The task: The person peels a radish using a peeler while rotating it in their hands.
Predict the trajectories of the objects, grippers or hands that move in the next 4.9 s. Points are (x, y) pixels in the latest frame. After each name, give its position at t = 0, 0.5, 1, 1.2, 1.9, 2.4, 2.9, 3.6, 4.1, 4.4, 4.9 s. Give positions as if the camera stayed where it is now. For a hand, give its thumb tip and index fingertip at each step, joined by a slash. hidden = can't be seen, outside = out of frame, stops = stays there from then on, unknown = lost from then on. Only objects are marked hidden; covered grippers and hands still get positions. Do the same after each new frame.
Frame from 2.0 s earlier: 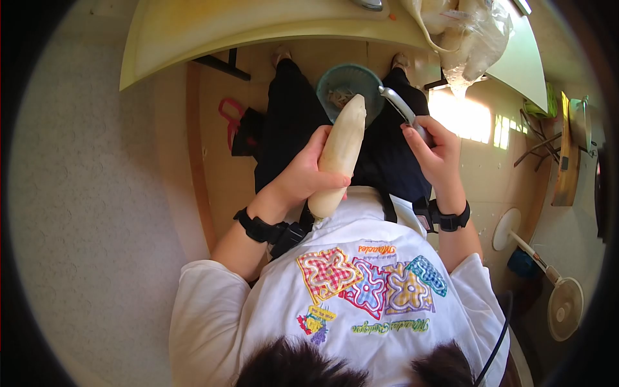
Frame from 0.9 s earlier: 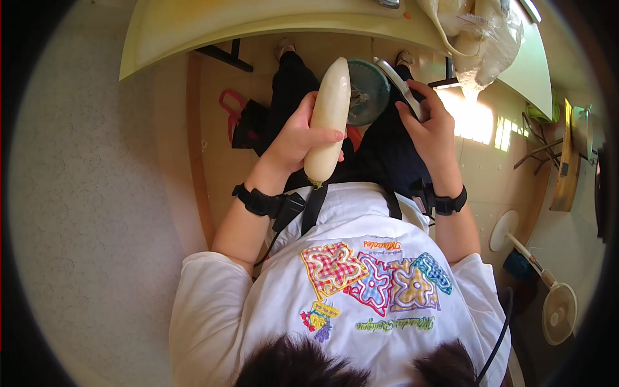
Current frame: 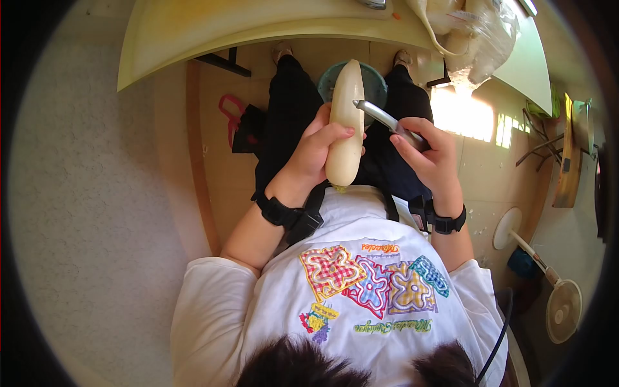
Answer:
white daikon radish: (346, 123) (348, 133) (345, 142) (342, 144) (329, 148) (327, 138) (328, 138) (328, 145) (329, 148) (321, 137) (323, 132)
metal vegetable peeler: (392, 123) (375, 140) (371, 144) (370, 144) (358, 146) (359, 128) (365, 123) (371, 120) (383, 113) (392, 113) (398, 106)
left hand: (346, 127)/(353, 104) (347, 139)/(355, 114) (348, 150)/(355, 125) (344, 148)/(353, 126) (325, 151)/(342, 131) (326, 142)/(340, 122) (327, 142)/(339, 122) (329, 151)/(342, 130) (328, 156)/(343, 133) (323, 145)/(335, 126) (325, 142)/(336, 115)
right hand: (394, 139)/(400, 126) (381, 154)/(379, 133) (377, 156)/(373, 138) (376, 156)/(373, 140) (364, 157)/(363, 141) (364, 140)/(366, 126) (368, 135)/(372, 123) (376, 133)/(379, 121) (386, 126)/(390, 114) (394, 126)/(399, 112) (399, 122)/(406, 112)

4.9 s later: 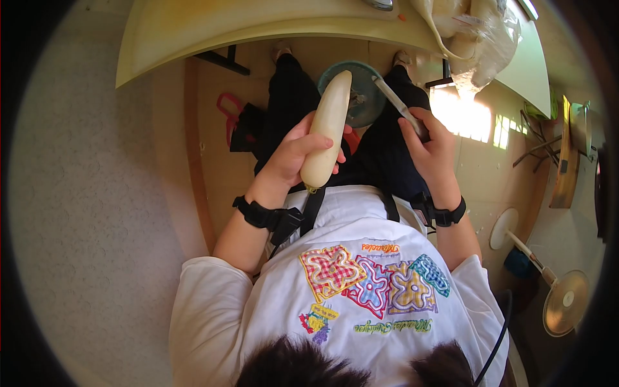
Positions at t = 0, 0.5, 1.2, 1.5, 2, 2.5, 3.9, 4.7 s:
white daikon radish: (327, 131) (337, 133) (346, 126) (347, 127) (350, 131) (349, 134) stops
metal vegetable peeler: (401, 106) (381, 132) (374, 144) (370, 153) (375, 147) (376, 144) (381, 135) (393, 130)
left hand: (329, 141)/(340, 114) (341, 156)/(348, 116) (350, 160)/(350, 117) (349, 162)/(350, 114) (351, 166)/(353, 120) (350, 166)/(351, 119) (350, 170)/(351, 123) (350, 170)/(352, 124)
right hand: (402, 122)/(409, 112) (387, 145)/(391, 133) (381, 157)/(384, 144) (377, 164)/(377, 150) (381, 159)/(381, 145) (382, 155)/(383, 141) (388, 146)/(390, 134) (398, 140)/(403, 129)

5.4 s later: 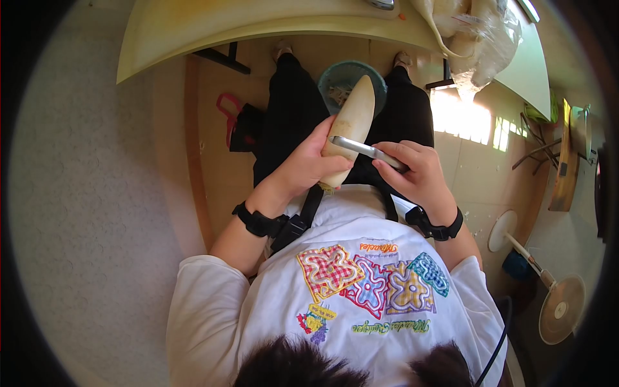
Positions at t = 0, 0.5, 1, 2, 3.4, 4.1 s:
white daikon radish: (349, 133) (349, 132) (349, 138) (351, 147) (348, 144) (329, 135)
metal vegetable peeler: (371, 152) (366, 156) (376, 144) (399, 123) (399, 104) (382, 130)
left hand: (350, 163)/(349, 117) (349, 166)/(347, 116) (348, 170)/(346, 121) (349, 182)/(349, 130) (329, 172)/(336, 121) (304, 91)/(341, 103)
right hand: (377, 164)/(378, 149) (370, 169)/(372, 154) (379, 156)/(382, 143) (399, 136)/(403, 128) (387, 136)/(397, 110) (381, 153)/(384, 135)

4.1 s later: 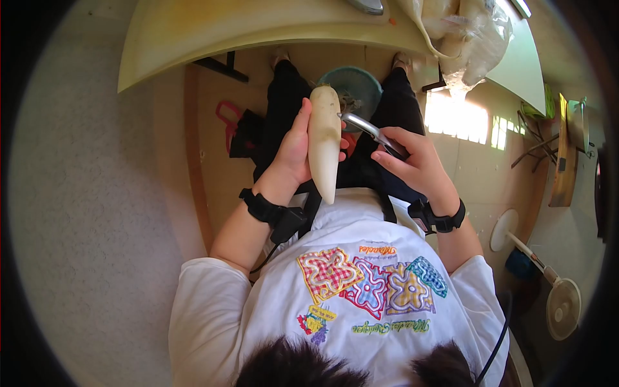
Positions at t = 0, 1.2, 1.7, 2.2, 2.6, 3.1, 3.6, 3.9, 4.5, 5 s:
white daikon radish: (325, 140) (333, 154) (331, 158) (331, 165) (331, 164) (339, 170) (334, 163) (323, 153) (338, 148) (345, 154)
metal vegetable peeler: (376, 134) (360, 147) (363, 141) (371, 132) (371, 132) (381, 124) (390, 115) (384, 120) (377, 132) (388, 135)
left hand: (299, 99)/(336, 109) (322, 120)/(349, 138) (322, 124)/(352, 146) (322, 129)/(353, 152) (321, 127)/(352, 153) (328, 134)/(355, 149) (320, 129)/(351, 139) (314, 126)/(340, 124) (339, 133)/(350, 112) (353, 142)/(364, 123)
right hand: (376, 157)/(379, 139) (367, 155)/(366, 141) (368, 150)/(368, 138) (374, 142)/(378, 131) (375, 142)/(379, 131) (383, 135)/(387, 127) (392, 122)/(390, 132) (388, 130)/(391, 131) (379, 141)/(385, 135) (378, 139)/(385, 131)

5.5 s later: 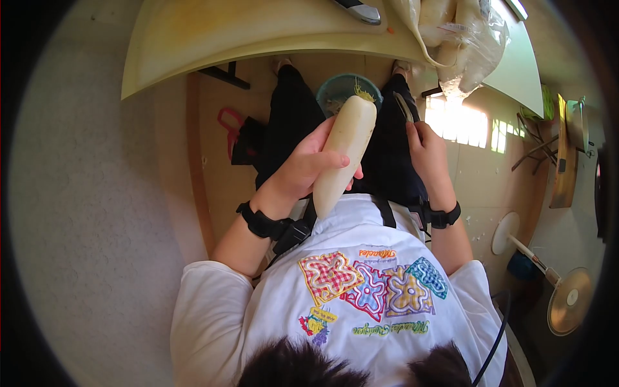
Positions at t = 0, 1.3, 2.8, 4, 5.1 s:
white daikon radish: (344, 152) (347, 151) (350, 158) (343, 170) (343, 167)
metal vegetable peeler: (409, 116) (370, 159) (377, 142) (384, 131) (394, 126)
left hand: (348, 156)/(358, 121) (353, 167)/(358, 116) (357, 175)/(353, 121) (350, 186)/(353, 130) (347, 189)/(355, 131)
right hand: (407, 125)/(410, 132) (375, 170)/(374, 155) (381, 150)/(385, 139) (384, 143)/(391, 134) (396, 140)/(401, 134)

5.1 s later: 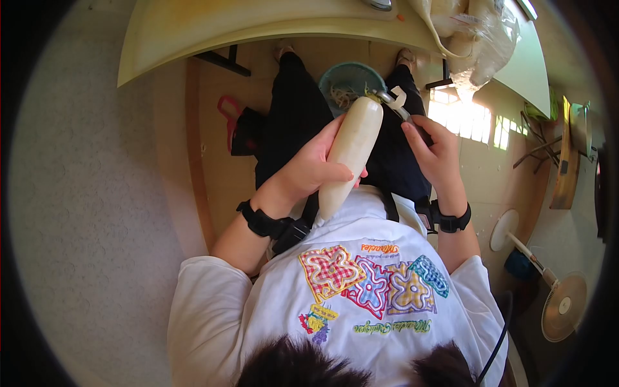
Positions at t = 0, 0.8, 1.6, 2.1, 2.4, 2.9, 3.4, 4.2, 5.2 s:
metal vegetable peeler: (403, 114) (380, 144) (380, 140) (390, 128) (393, 127) (399, 122) (396, 120) (402, 123) (402, 121)
right hand: (404, 128)/(410, 123) (381, 155)/(385, 144) (381, 153)/(383, 138) (391, 142)/(395, 130) (394, 140)/(398, 129) (399, 135)/(402, 125) (396, 133)/(399, 124) (402, 129)/(406, 128) (402, 131)/(407, 127)

